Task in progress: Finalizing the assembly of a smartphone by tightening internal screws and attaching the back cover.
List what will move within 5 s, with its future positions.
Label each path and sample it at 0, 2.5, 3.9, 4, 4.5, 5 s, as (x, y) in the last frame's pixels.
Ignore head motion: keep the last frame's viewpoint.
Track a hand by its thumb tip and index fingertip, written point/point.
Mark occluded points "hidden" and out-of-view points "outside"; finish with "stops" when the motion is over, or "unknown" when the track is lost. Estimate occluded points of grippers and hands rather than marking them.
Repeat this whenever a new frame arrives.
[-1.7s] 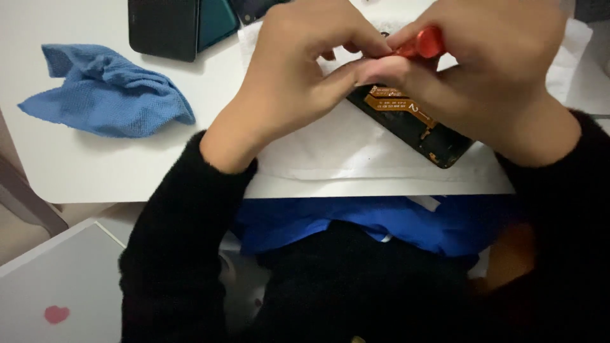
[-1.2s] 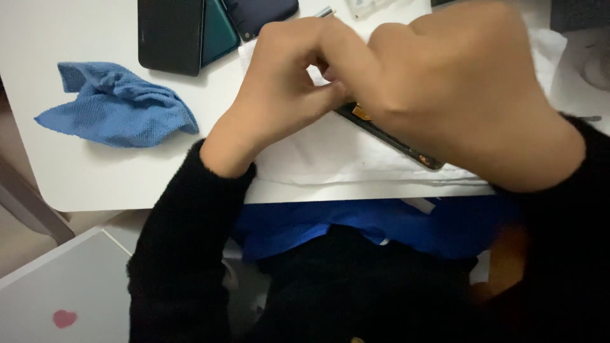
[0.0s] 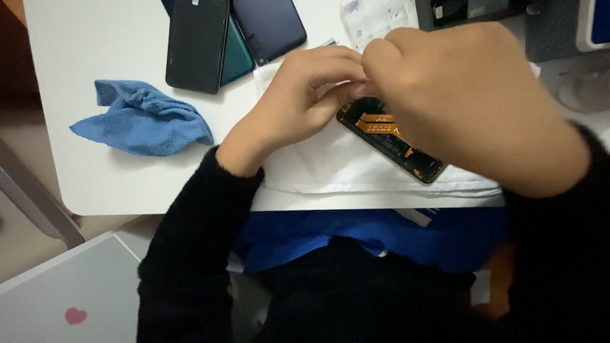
red precision screwdriver: hidden outside (409, 61) (408, 61) (408, 64) (408, 67)
left hand: (365, 85)/(375, 89) (369, 122)/(374, 73) (348, 121)/(358, 90) stops
right hand: (416, 73)/(418, 87) outside/(461, 13) (407, 28)/(413, 53) (407, 28)/(413, 54) (406, 36)/(414, 58) (405, 42)/(414, 58)

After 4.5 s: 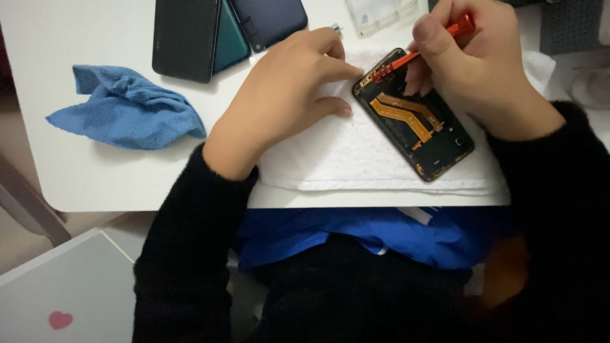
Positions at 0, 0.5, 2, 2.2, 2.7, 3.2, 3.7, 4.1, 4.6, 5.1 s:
red precision screwdriver: (416, 52) (415, 56) hidden hidden hidden hidden hidden (386, 73) (471, 42) outside
left hand: (349, 115)/(362, 80) (348, 115)/(361, 81) (376, 93)/(374, 88) (375, 83)/(378, 93) (387, 86)/(389, 65) (376, 80)/(383, 72) (384, 92)/(374, 82) (379, 91)/(381, 79) (392, 132)/(405, 56) (388, 124)/(396, 70)
right hand: (415, 22)/(422, 46) (415, 28)/(422, 47) (337, 90)/(416, 79) (384, 71)/(413, 77) (364, 55)/(432, 75) (394, 50)/(433, 74) (344, 73)/(429, 89) (363, 72)/(415, 77) (467, 21)/(456, 39) outside/(461, 3)

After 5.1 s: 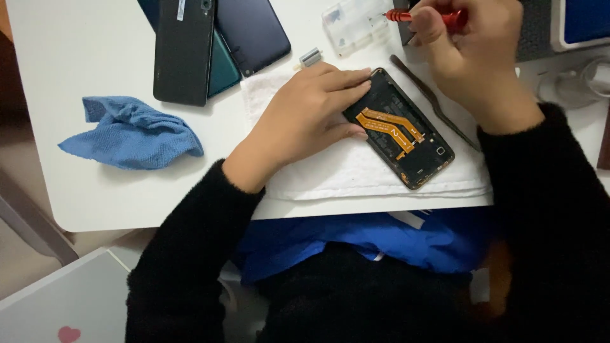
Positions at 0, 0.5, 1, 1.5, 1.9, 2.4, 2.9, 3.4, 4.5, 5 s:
red precision screwdriver: (419, 17) (413, 21) (430, 22) (433, 24) (454, 29) (441, 64) (431, 65) (433, 66) (432, 69) (426, 77)
left hand: (367, 135)/(369, 87) (367, 137)/(369, 88) (367, 136)/(370, 86) (367, 136)/(369, 85) (366, 137)/(368, 86) (365, 134)/(361, 102) (365, 135)/(358, 103) (371, 128)/(368, 96) (368, 118)/(366, 89) (367, 118)/(366, 91)
right hand: (419, 7)/(419, 26) (416, 13)/(419, 23) (437, 8)/(432, 32) (439, 5)/(436, 39) outside/(460, 26) (467, 28)/(452, 50) (452, 33)/(443, 53) (448, 32)/(441, 53) (450, 40)/(442, 59) (434, 55)/(440, 65)

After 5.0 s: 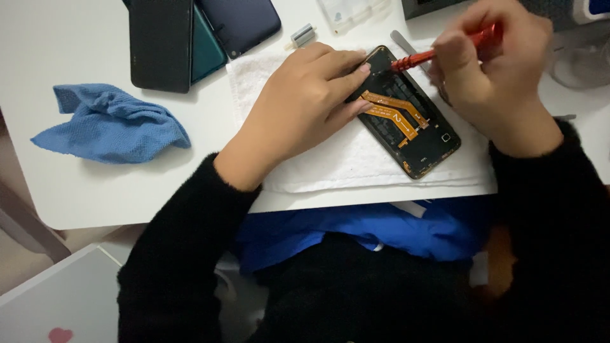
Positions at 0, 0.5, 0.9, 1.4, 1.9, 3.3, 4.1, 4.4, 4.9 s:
red precision screwdriver: (434, 53) (389, 47) (404, 55) (385, 64) (401, 42) (416, 29) (407, 59) (416, 68) (425, 50)
left hand: (367, 101)/(366, 71) (378, 66)/(384, 65) (377, 75)/(398, 66) (382, 73)/(391, 68) (387, 61)/(391, 63) (398, 68)/(404, 59) (387, 79)/(394, 67) (381, 74)/(381, 78) (353, 55)/(368, 39)
right hand: (444, 27)/(450, 39) (357, 60)/(393, 40) (388, 32)/(430, 63) (362, 60)/(420, 71) (363, 48)/(407, 54) (410, 48)/(394, 11) (380, 61)/(392, 46) (407, 78)/(375, 52) (377, 48)/(411, 58)

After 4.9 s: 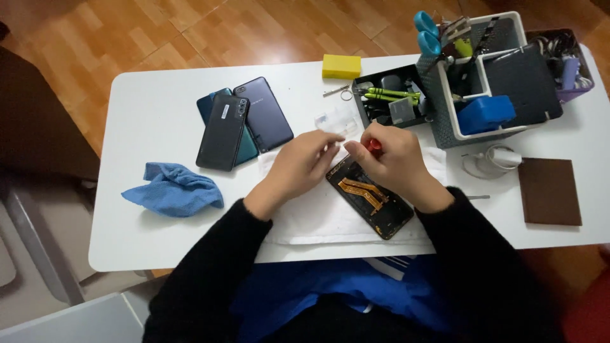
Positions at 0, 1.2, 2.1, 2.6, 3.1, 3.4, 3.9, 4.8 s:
red precision screwdriver: (373, 146) (361, 124) (401, 135) (378, 158) stops
left hand: (334, 149)/(343, 141) (348, 201)/(349, 161) (345, 201)/(344, 164) (337, 183)/(333, 151) (334, 180)/(323, 156) (333, 179)/(324, 156) (338, 169)/(338, 154) (336, 167)/(335, 164)
right hand: (347, 144)/(367, 151) (363, 120)/(369, 126) (426, 112)/(409, 134) (398, 139)/(386, 154) (393, 136)/(383, 151) stops

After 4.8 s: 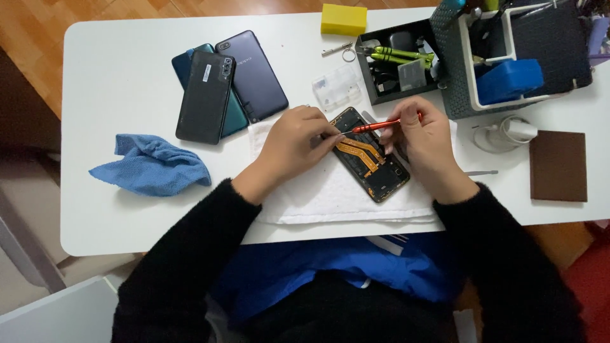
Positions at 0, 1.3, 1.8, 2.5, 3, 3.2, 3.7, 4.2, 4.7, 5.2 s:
red precision screwdriver: (380, 125) (374, 140) (369, 142) (387, 138) (393, 137) (393, 138) (390, 139) (390, 140) (382, 146) (382, 142)
left hand: (336, 138)/(336, 135) (336, 135)/(331, 140) (336, 138)/(330, 139) (339, 141)/(332, 139) (340, 139)/(339, 137) (341, 139)/(341, 137) (340, 141)/(341, 138) (343, 141)/(340, 143) (340, 142)/(335, 146) (350, 154)/(347, 128)
right hand: (409, 101)/(392, 117) (386, 136)/(381, 139) (374, 140)/(379, 140) (374, 135)/(363, 134) (382, 131)/(370, 131) (383, 133)/(370, 132) (379, 136)/(368, 134) (376, 135)/(366, 136) (364, 141)/(355, 140) (369, 137)/(361, 137)

